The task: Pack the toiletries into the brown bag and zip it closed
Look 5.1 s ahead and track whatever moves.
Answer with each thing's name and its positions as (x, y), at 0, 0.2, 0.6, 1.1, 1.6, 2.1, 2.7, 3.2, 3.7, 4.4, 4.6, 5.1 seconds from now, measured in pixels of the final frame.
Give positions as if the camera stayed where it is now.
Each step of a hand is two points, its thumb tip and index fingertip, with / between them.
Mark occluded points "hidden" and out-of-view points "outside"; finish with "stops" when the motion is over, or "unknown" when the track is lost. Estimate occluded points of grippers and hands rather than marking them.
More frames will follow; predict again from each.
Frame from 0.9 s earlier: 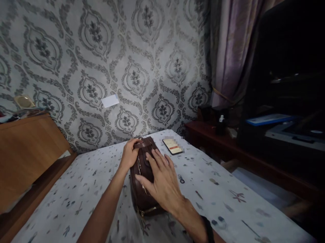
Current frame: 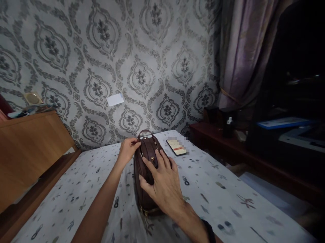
left hand: (140, 143)/(140, 145) (140, 143)/(140, 146) (140, 144)/(139, 149) (141, 145)/(142, 147) (140, 146)/(142, 149) (145, 147)/(143, 146) (163, 163)/(163, 167) (163, 162)/(162, 167) (161, 163)/(162, 164) (163, 163)/(163, 161) stops
right hand: (142, 174)/(143, 157) (142, 174)/(144, 158) (141, 174)/(145, 156) (145, 173)/(148, 156) (161, 162)/(158, 154) (155, 142)/(152, 142) (159, 138)/(159, 144) (159, 138)/(158, 143) (158, 136)/(158, 143) (156, 137)/(158, 145) (157, 136)/(157, 143) (158, 137)/(156, 143)

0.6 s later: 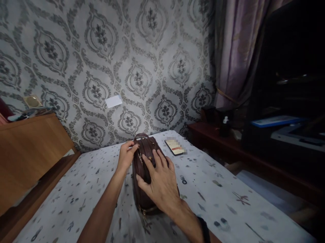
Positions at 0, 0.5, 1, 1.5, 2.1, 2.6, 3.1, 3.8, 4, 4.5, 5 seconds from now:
left hand: (138, 145)/(137, 149) (139, 146)/(140, 147) (137, 146)/(139, 149) (142, 148)/(141, 146) (160, 162)/(160, 167) (160, 162)/(158, 166) (158, 162)/(159, 163) (160, 163)/(160, 160) (160, 163)/(160, 160) (161, 163)/(160, 159) (158, 161)/(159, 163)
right hand: (139, 174)/(143, 156) (143, 173)/(145, 156) (158, 162)/(155, 154) (153, 142)/(149, 143) (156, 138)/(156, 144) (156, 138)/(155, 143) (155, 137)/(155, 143) (153, 137)/(155, 145) (154, 137)/(154, 143) (155, 138)/(153, 143) (158, 142)/(156, 147)

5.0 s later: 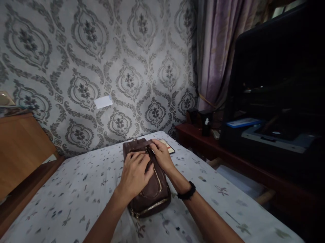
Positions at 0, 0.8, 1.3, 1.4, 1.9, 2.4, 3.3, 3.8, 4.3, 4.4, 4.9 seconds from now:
left hand: (150, 162)/(151, 163) (132, 151)/(133, 147) (128, 148)/(130, 151) (127, 148)/(130, 151) (130, 150)/(130, 156) (154, 175)/(155, 167) (152, 170)/(154, 165) (152, 171)/(155, 162) (151, 171)/(154, 164) (145, 168)/(150, 164) (130, 157)/(134, 152)
right hand: (150, 143)/(148, 148) (149, 144)/(147, 149) (146, 148)/(144, 148) (145, 148)/(143, 148) (145, 149)/(143, 149) (150, 145)/(150, 150) (150, 145)/(150, 151) (149, 145)/(150, 152) (149, 146)/(155, 155) stops

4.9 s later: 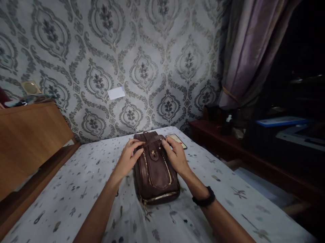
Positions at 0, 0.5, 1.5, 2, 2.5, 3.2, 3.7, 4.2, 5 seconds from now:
left hand: (142, 148)/(146, 144) (143, 147)/(145, 145) (146, 151)/(149, 155) (146, 153)/(149, 154) (146, 153)/(149, 151) (146, 155)/(148, 156) (145, 160)/(147, 162) (147, 158)/(149, 158) (146, 159)/(146, 162)
right hand: (162, 140)/(167, 149) (162, 140)/(167, 150) (161, 141)/(165, 150) (163, 141)/(168, 152) (162, 143)/(169, 155) (164, 143)/(170, 155) (162, 145)/(167, 155) (162, 144)/(168, 156) (159, 146)/(164, 156)

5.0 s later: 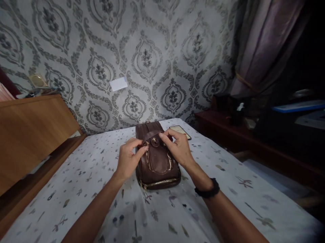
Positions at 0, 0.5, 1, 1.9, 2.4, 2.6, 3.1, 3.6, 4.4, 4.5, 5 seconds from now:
left hand: (146, 145)/(146, 149) (149, 149)/(148, 152) (162, 144)/(165, 127) (166, 143)/(164, 145) (166, 141)/(164, 145) (166, 143)/(165, 146) (168, 148)/(166, 152) (147, 144)/(150, 144) (148, 152)/(143, 160) (148, 153)/(143, 161) (148, 153)/(146, 158)
right hand: (159, 133)/(164, 143) (159, 133)/(165, 143) (166, 134)/(169, 144) (164, 149)/(164, 136) (165, 160)/(166, 131) (166, 160)/(165, 131) (165, 160)/(164, 131) (164, 157)/(164, 131) (163, 156)/(164, 132) (162, 156)/(163, 131) (157, 175)/(166, 140)

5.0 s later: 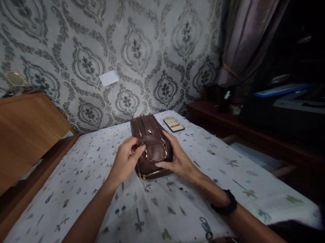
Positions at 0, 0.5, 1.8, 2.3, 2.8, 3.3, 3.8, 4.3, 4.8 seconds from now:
left hand: (144, 144)/(143, 150) (144, 145)/(142, 151) (142, 150)/(143, 154) (160, 144)/(164, 136) (163, 138)/(164, 142) (164, 140)/(164, 144) (164, 141)/(164, 145) (163, 140)/(163, 144) (164, 144)/(165, 148)
right hand: (155, 164)/(161, 131) (154, 160)/(160, 133) (158, 158)/(169, 130) (160, 159)/(168, 132) (162, 155)/(168, 132) (165, 149)/(167, 132) (165, 146)/(167, 131) (165, 151)/(168, 131) (165, 153)/(167, 132)

